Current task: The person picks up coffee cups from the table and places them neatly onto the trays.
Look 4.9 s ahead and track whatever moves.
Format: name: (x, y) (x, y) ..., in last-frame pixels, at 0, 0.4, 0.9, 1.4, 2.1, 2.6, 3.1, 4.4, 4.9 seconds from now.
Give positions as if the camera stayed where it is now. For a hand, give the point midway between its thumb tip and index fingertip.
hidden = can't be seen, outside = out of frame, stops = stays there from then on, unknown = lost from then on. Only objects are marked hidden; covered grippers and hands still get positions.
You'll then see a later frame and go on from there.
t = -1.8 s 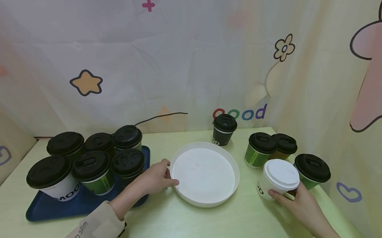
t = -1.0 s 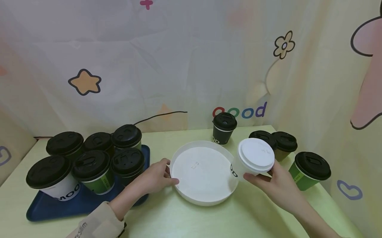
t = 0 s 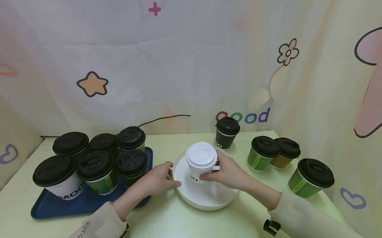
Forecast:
white coffee cup with white lid: (201, 162) (193, 159) (185, 155) stops
green coffee cup with black lid: (311, 178) (311, 178) (311, 178) (311, 178) (311, 178) (311, 178) (311, 178) (306, 177) (294, 178)
right hand: (200, 160) (194, 158) (187, 155) (194, 158) (236, 175) (277, 203) unknown

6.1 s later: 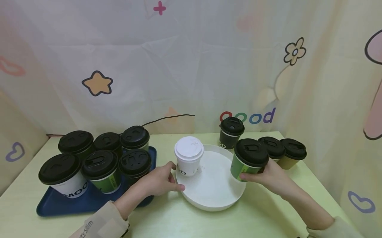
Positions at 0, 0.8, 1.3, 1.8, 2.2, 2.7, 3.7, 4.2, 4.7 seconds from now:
green coffee cup with black lid: (248, 159) (219, 153) (214, 147) (211, 144) stops
right hand: (238, 161) (214, 155) (209, 149) (206, 146) (205, 146) (218, 152) (250, 172) (262, 163) (261, 158)

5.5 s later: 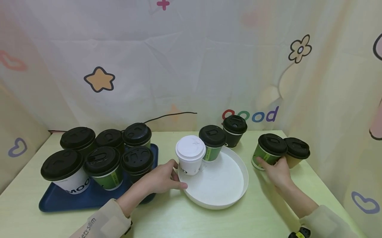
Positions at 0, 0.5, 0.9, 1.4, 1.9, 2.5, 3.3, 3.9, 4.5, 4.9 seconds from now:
white coffee cup with white lid: (190, 155) (190, 155) (190, 155) (190, 155) (190, 155) (190, 155) (190, 160) (190, 165) stops
green coffee cup with black lid: (212, 142) (212, 142) (212, 142) (212, 142) (212, 142) (212, 142) (206, 141) (202, 141) stops
green coffee cup with black lid: (269, 151) (268, 150) (264, 147) (250, 150) (238, 160) (237, 154) (232, 150) (229, 147) stops
right hand: (260, 152) (259, 149) (256, 146) (243, 150) (236, 159) (234, 155) (232, 154) (235, 153) (263, 162) (278, 169)

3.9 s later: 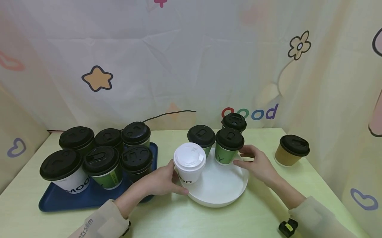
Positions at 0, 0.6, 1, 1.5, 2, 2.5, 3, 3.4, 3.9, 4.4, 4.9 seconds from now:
brown coffee cup with black lid: (291, 150) (291, 150) (291, 150) (292, 150) (292, 149) (283, 150) (267, 150) (259, 154) (246, 162) (238, 170) (240, 167)
right hand: (235, 151) (263, 160) (278, 167) (282, 158) (281, 148) (276, 149) (261, 153) (254, 157) (242, 163) (236, 169) (239, 166)

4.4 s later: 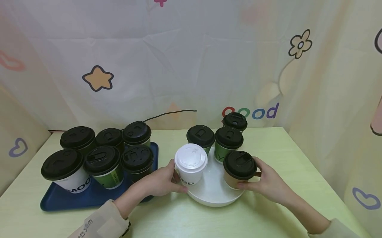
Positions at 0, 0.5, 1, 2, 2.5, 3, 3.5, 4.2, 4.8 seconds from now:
white coffee cup with white lid: (191, 164) (191, 164) (191, 164) (208, 178) (217, 181) (229, 181) stops
green coffee cup with black lid: (201, 139) (201, 139) (201, 139) (190, 154) (191, 161) (196, 170) stops
green coffee cup with black lid: (227, 142) (227, 142) (227, 142) (209, 137) (203, 137) (195, 141) stops
brown coffee cup with black lid: (238, 169) (241, 166) (241, 166) (233, 150) (227, 145) (219, 142) stops
right hand: (237, 168) (239, 166) (242, 178) (243, 165) (240, 156) (235, 151) (239, 142) (235, 132) (236, 131)

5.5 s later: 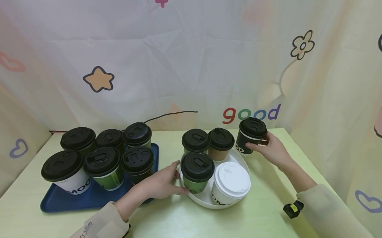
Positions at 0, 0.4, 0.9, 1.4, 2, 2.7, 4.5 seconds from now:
white coffee cup with white lid: (230, 183) (230, 183) (230, 183) (230, 183) (230, 183) (230, 183) (260, 179)
green coffee cup with black lid: (197, 172) (197, 172) (197, 172) (197, 172) (197, 172) (197, 172) (228, 168)
green coffee cup with black lid: (196, 143) (196, 143) (196, 143) (196, 143) (196, 143) (196, 143) (222, 140)
brown coffee cup with black lid: (220, 144) (220, 144) (220, 144) (220, 144) (220, 144) (220, 144) (245, 140)
black coffee cup with black lid: (251, 136) (254, 137) (252, 145) (246, 152) (244, 156) (244, 157) (271, 153)
round white tray: (215, 176) (215, 176) (215, 176) (215, 176) (215, 176) (215, 176) (242, 171)
left hand: (187, 171) (187, 172) (187, 172) (188, 173) (188, 173) (188, 173) (215, 173)
right hand: (247, 137) (251, 140) (249, 148) (243, 156) (242, 162) (240, 170) (268, 167)

